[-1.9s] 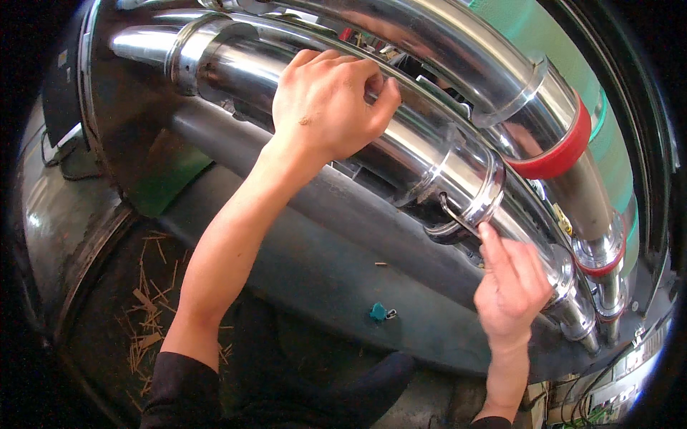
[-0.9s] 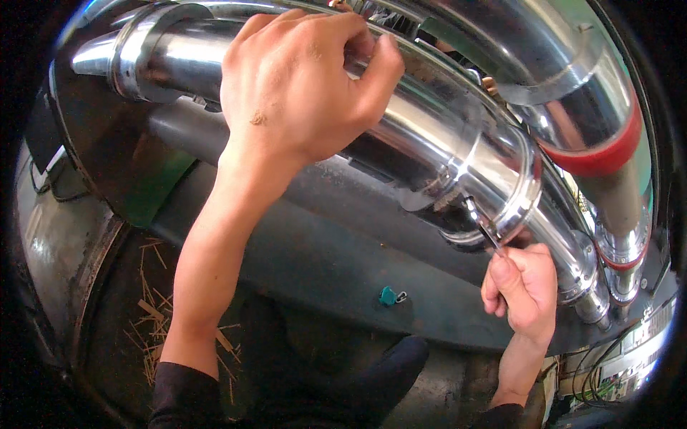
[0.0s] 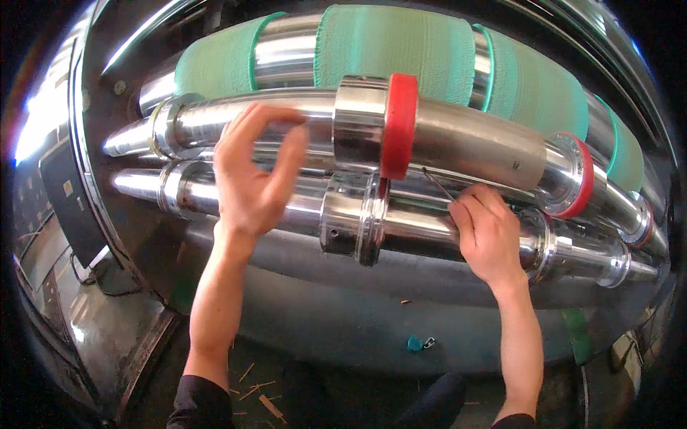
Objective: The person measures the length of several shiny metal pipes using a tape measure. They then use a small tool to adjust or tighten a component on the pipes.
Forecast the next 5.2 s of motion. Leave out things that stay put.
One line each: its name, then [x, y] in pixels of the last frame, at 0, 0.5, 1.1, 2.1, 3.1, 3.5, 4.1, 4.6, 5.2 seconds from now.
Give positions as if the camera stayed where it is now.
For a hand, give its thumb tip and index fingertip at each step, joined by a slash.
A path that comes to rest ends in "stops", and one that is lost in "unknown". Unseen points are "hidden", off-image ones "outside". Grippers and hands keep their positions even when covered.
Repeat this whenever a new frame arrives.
L-shaped metal hex key: [440, 186] [440, 186] [437, 190] hidden [450, 192] [449, 196] [372, 57] [375, 71] [374, 73]
steel collar with red ring: [376, 125] [347, 131] [375, 118] [359, 124] stops
long polished steel shaft: [445, 137] [445, 137] [445, 137] [480, 141] [427, 137] stops
left hand: [310, 138]/[306, 123] [384, 90]/[395, 91] [391, 117]/[398, 72] [484, 155]/[444, 95] [370, 111]/[429, 112] [289, 58]/[283, 57] [290, 72]/[284, 70] [292, 78]/[286, 78] [287, 73]/[278, 74]
right hand: [451, 208]/[459, 211] [452, 202]/[461, 215] [449, 208]/[458, 213] [449, 212]/[458, 211] [452, 209]/[460, 209] [461, 216]/[464, 208] [413, 64]/[395, 55] [419, 67]/[387, 60] [429, 70]/[393, 61]

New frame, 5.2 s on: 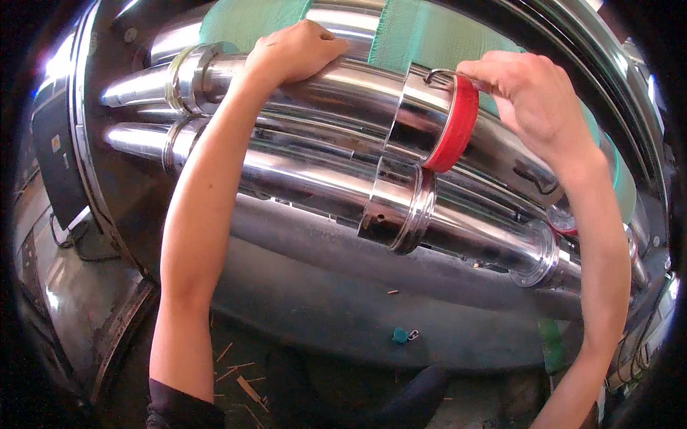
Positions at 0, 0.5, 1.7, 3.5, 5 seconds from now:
L-shaped metal hex key: [447, 72] [442, 133] [469, 60] [469, 80] [402, 341]
left hand: [341, 46]/[325, 45] [344, 45]/[328, 44] [342, 46]/[325, 54] [337, 47]/[313, 59] unknown
right hand: [497, 86]/[467, 67] [432, 196]/[441, 137] [510, 84]/[501, 67] [486, 108]/[505, 78] [387, 343]/[404, 334]

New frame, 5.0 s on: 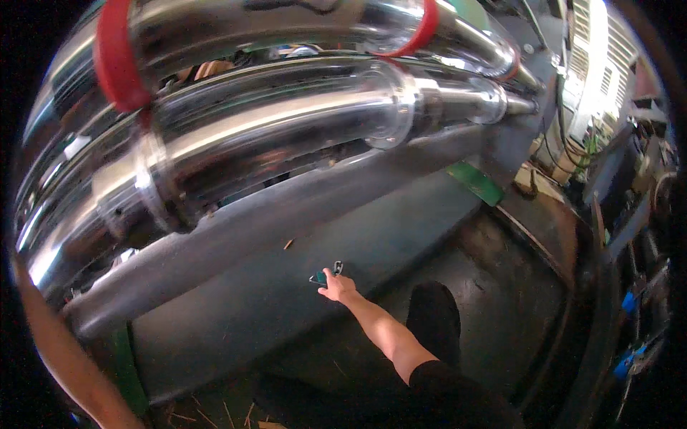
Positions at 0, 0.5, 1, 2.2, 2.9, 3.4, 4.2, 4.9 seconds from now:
L-shaped metal hex key: [318, 282] [361, 254] [407, 222] [421, 205] stops
small teal tape measure: [322, 277] [366, 257] [406, 225] [404, 223] [447, 262] [444, 260] [433, 267] [429, 273]
right hand: [312, 291]/[318, 269] [361, 269]/[362, 255] [401, 230]/[400, 223] [396, 238]/[391, 223] [437, 260]/[427, 264] [436, 263]/[426, 267] [423, 268]/[415, 274] [422, 277]/[413, 282]

